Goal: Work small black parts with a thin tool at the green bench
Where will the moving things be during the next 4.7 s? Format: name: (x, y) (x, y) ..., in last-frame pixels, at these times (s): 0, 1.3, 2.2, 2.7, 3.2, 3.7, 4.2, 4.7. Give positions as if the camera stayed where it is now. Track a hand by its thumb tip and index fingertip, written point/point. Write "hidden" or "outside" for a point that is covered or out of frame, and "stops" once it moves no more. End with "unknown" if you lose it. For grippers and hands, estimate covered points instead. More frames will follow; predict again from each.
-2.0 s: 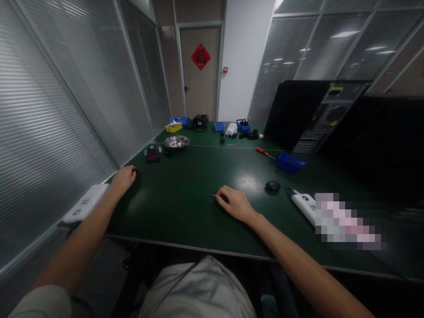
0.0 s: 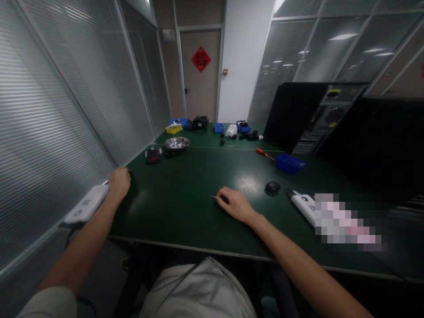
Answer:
small black part: (130, 175) (208, 197) (209, 199) (207, 193) (209, 198) (193, 187) (132, 174) (131, 174)
left hand: (131, 173)/(133, 175) (211, 200)/(215, 198) (211, 200)/(215, 200) (207, 192)/(210, 192) (210, 202)/(215, 196) (193, 190)/(196, 187) (133, 174)/(135, 172) (132, 174)/(134, 173)

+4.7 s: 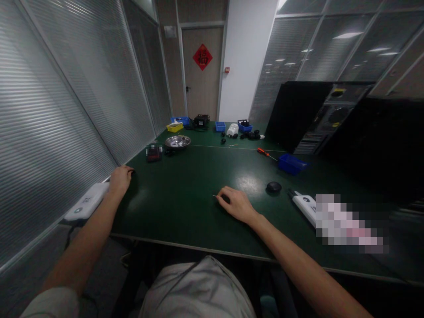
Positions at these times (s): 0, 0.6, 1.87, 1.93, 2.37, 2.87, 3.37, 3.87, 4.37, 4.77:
small black part: hidden hidden (131, 174) (131, 174) (139, 172) (208, 194) (209, 196) (210, 197) (209, 195) (210, 193)
left hand: (132, 172)/(135, 171) (131, 172)/(134, 171) (130, 172)/(130, 173) (130, 172)/(130, 173) (140, 173)/(140, 174) (211, 198)/(213, 192) (211, 199)/(214, 197) (212, 200)/(216, 198) (211, 197)/(214, 198) (209, 193)/(212, 193)

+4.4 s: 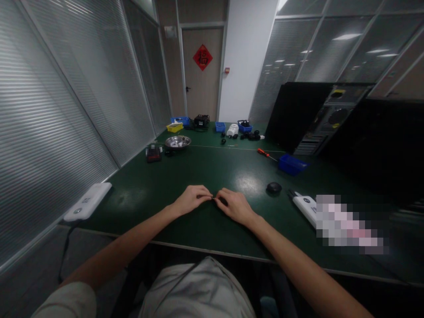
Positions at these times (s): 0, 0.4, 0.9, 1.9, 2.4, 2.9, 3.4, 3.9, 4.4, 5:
small black part: (209, 196) (210, 194) (209, 195) (131, 173) (129, 172) hidden hidden hidden hidden hidden
small black part: hidden hidden hidden hidden hidden hidden hidden (132, 173) (137, 174) (210, 196)
left hand: (211, 198)/(215, 199) (209, 194)/(212, 194) (208, 198)/(214, 194) (130, 173)/(132, 170) (129, 173)/(131, 171) (129, 173)/(131, 173) (130, 171)/(130, 172) (132, 171)/(133, 171) (138, 172)/(137, 172) (213, 195)/(215, 198)

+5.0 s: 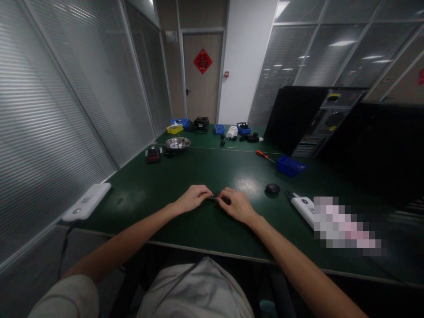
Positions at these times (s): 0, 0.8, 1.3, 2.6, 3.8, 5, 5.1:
small black part: (209, 196) (209, 198) (209, 196) (211, 196) (182, 180) (130, 174) (130, 174)
left hand: (212, 195)/(214, 198) (211, 201)/(215, 199) (210, 199)/(212, 198) (211, 196)/(213, 197) (181, 182)/(184, 179) (128, 174)/(131, 172) (128, 175)/(131, 172)

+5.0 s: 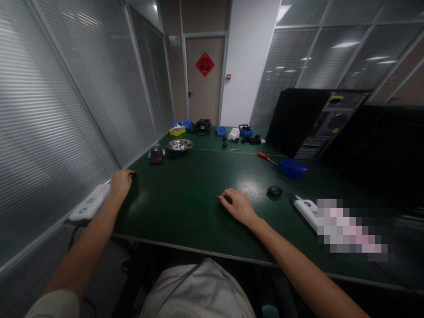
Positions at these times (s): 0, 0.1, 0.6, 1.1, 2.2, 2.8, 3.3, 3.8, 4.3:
small black part: hidden hidden hidden (134, 176) (211, 197) (212, 199) (210, 196) (209, 195) (168, 175)
left hand: (132, 175)/(135, 173) (132, 176)/(135, 173) (131, 176)/(136, 173) (132, 176)/(134, 174) (211, 199)/(214, 197) (213, 200)/(215, 200) (209, 194)/(212, 195) (209, 199)/(212, 197) (167, 178)/(171, 175)

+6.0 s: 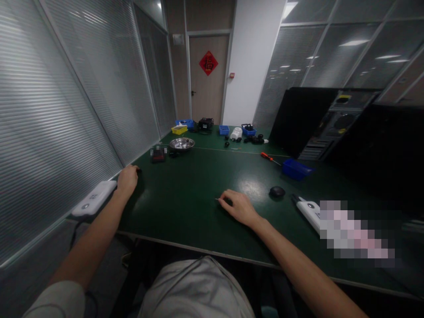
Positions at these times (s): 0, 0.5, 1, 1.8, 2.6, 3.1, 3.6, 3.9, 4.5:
small black part: hidden (139, 172) (144, 172) (213, 196) (214, 198) (214, 199) (215, 197) (214, 195) (210, 189)
left hand: (137, 172)/(139, 170) (138, 172)/(138, 171) (147, 172)/(148, 172) (214, 200)/(217, 197) (214, 200)/(217, 198) (216, 203)/(218, 201) (215, 197)/(217, 197) (211, 195)/(215, 196) (202, 192)/(204, 199)

